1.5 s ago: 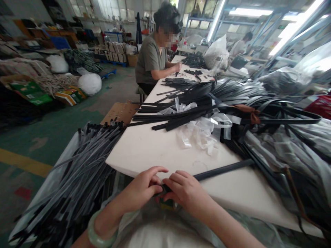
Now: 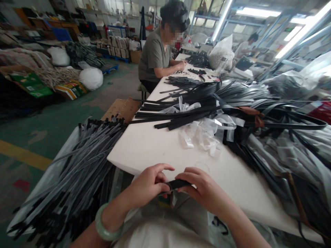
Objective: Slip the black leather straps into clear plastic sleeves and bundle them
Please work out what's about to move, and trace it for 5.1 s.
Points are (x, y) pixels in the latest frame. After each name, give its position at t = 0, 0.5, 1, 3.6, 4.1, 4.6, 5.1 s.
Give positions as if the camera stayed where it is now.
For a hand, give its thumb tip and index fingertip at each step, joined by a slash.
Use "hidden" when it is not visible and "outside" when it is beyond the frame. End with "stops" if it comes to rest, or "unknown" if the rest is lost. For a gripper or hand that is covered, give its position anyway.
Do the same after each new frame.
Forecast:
black leather strap: hidden hidden hidden (196, 142) (236, 155) (208, 153) (188, 151)
clear plastic sleeve: hidden hidden hidden (119, 191) (168, 185) (167, 186) (155, 198)
right hand: (180, 188)/(176, 183) (192, 180)/(190, 167) (190, 175)/(187, 167) (180, 168)/(179, 171) (200, 166)/(196, 176) (175, 177)/(176, 183) (174, 169)/(164, 171)

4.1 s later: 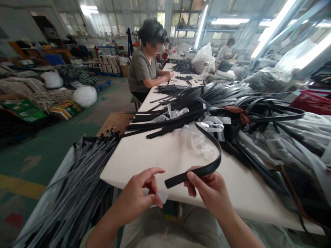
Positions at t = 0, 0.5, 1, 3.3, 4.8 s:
black leather strap: (217, 158) (195, 159) (178, 159) (178, 181) hidden
clear plastic sleeve: (160, 198) (160, 200) (148, 215) (164, 192) hidden
left hand: (159, 201)/(165, 174) (160, 195)/(164, 174) (157, 195)/(159, 175) (162, 196)/(157, 212) (129, 135)/(126, 128)
right hand: (186, 175)/(185, 185) (165, 190)/(168, 196) (164, 181)/(157, 183) (191, 168)/(181, 168) (192, 171)/(188, 166)

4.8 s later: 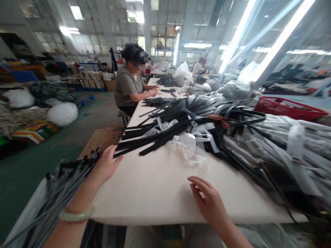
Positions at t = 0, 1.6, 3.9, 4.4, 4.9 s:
clear plastic sleeve: hidden (209, 201) (138, 237) outside outside
left hand: (122, 155)/(118, 148) (163, 208)/(183, 219) (58, 223)/(53, 226) (12, 225)/outside outside
right hand: (193, 185)/(187, 179) (201, 238)/(188, 236) unknown

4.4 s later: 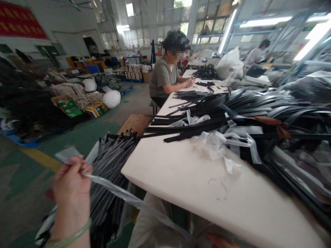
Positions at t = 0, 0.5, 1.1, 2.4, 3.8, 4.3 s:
clear plastic sleeve: (132, 200) (118, 214) (150, 194) (172, 199) hidden (157, 205)
black leather strap: hidden (206, 132) (206, 141) (203, 161) (202, 170) (200, 184)
left hand: (86, 156)/(82, 162) (121, 203)/(119, 210) (158, 187)/(156, 192) (175, 197)/(172, 203) unknown

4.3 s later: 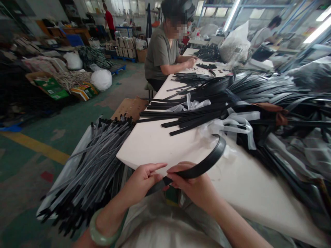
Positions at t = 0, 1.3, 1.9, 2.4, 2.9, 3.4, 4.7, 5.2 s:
clear plastic sleeve: (154, 189) (167, 186) (163, 192) (120, 160) (98, 143) hidden hidden hidden
black leather strap: (199, 169) (178, 181) (169, 187) (123, 158) (98, 143) hidden hidden hidden
left hand: (166, 173)/(167, 164) (177, 174)/(177, 161) (171, 177)/(176, 164) unknown
right hand: (169, 173)/(167, 174) (181, 179)/(175, 180) (176, 175)/(180, 188) (159, 167)/(152, 164) (211, 176)/(208, 167) (218, 174)/(217, 162) (208, 141)/(205, 135) unknown

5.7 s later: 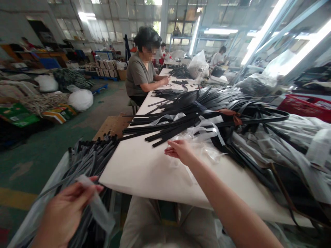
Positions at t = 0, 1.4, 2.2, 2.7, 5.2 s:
clear plastic sleeve: hidden (158, 202) (165, 212) (161, 198) (110, 243)
black leather strap: (178, 131) (199, 158) (192, 159) (197, 164) (135, 234)
right hand: (170, 142)/(169, 144) (186, 168)/(183, 169) (179, 178)/(177, 181) (179, 176)/(176, 178) (155, 223)/(148, 231)

